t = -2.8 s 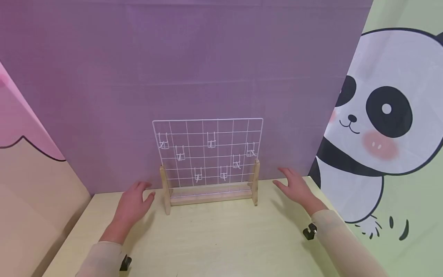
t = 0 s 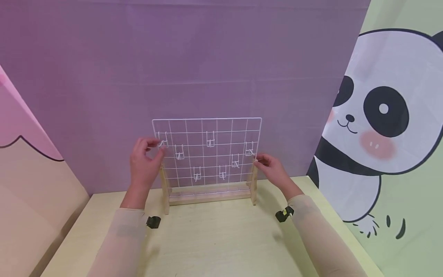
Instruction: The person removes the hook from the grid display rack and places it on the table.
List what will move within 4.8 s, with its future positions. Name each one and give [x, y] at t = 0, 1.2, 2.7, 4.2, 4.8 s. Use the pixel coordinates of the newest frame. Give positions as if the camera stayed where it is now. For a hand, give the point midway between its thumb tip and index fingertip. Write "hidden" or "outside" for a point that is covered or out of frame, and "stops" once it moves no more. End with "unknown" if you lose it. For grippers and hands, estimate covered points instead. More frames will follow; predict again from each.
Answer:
white wire hook: [162, 142] [164, 139] [171, 177] [180, 204] [181, 205]
left hand: [158, 144] [157, 140] [160, 180] [172, 203] [172, 207]

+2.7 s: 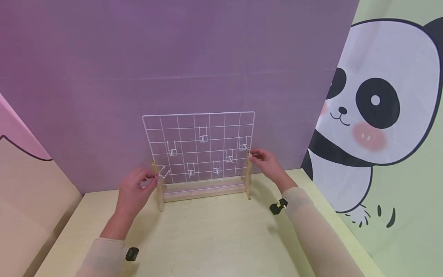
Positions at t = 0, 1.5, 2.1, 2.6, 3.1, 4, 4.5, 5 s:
white wire hook: [164, 174] [175, 200] stops
left hand: [153, 177] [166, 200] [166, 204] [167, 205] [169, 208] [169, 211] [169, 207] [169, 190]

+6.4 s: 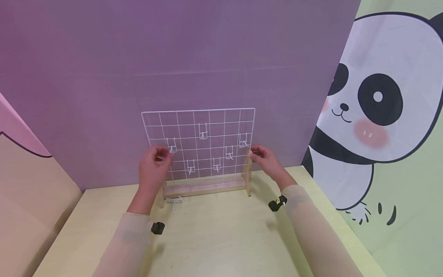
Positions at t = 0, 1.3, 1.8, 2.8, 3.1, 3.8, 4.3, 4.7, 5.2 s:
white wire hook: [172, 147] [172, 145] [172, 143] [170, 152] [171, 157] [170, 172] [178, 182] [183, 185] [190, 191]
left hand: [166, 152] [167, 149] [165, 144] [163, 152] [164, 157] [163, 172] [169, 180] [174, 185] [182, 189]

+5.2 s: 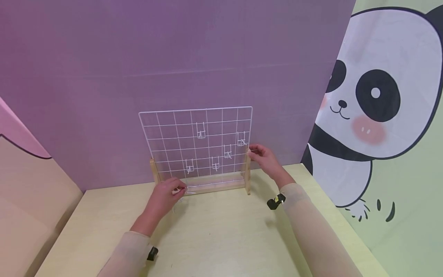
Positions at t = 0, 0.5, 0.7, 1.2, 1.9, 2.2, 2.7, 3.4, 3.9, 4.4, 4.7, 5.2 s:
white wire hook: [190, 190] [193, 192] [194, 194] [195, 195] [195, 196] [196, 196] [195, 196] [195, 197] [195, 197] [192, 198] stops
left hand: [181, 188] [184, 190] [185, 192] [186, 194] [186, 199] [187, 201] [187, 203] [188, 203] [188, 199] [184, 187] [181, 180] [182, 175]

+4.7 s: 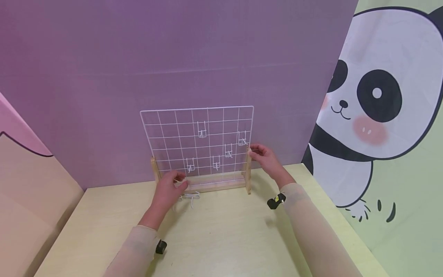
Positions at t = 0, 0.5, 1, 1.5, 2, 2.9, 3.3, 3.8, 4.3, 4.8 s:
white wire hook: [190, 166] [190, 166] [190, 166] [192, 165] [192, 165] [190, 162] [191, 163] [193, 166] [196, 169] [199, 172]
left hand: [182, 178] [183, 174] [185, 172] [186, 172] [186, 170] [184, 167] [184, 168] [185, 170] [188, 173] [192, 176]

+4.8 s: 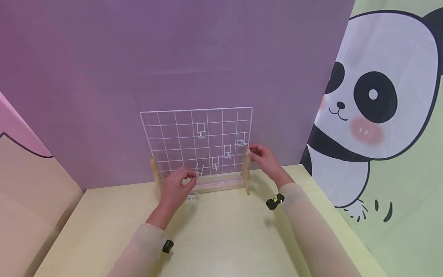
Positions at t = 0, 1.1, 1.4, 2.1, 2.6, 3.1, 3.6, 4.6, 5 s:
white wire hook: [199, 172] [205, 181] [208, 184] [209, 189] [210, 192] stops
left hand: [191, 176] [196, 180] [199, 182] [200, 188] [200, 190] [201, 192] [200, 194] [202, 200] [202, 201]

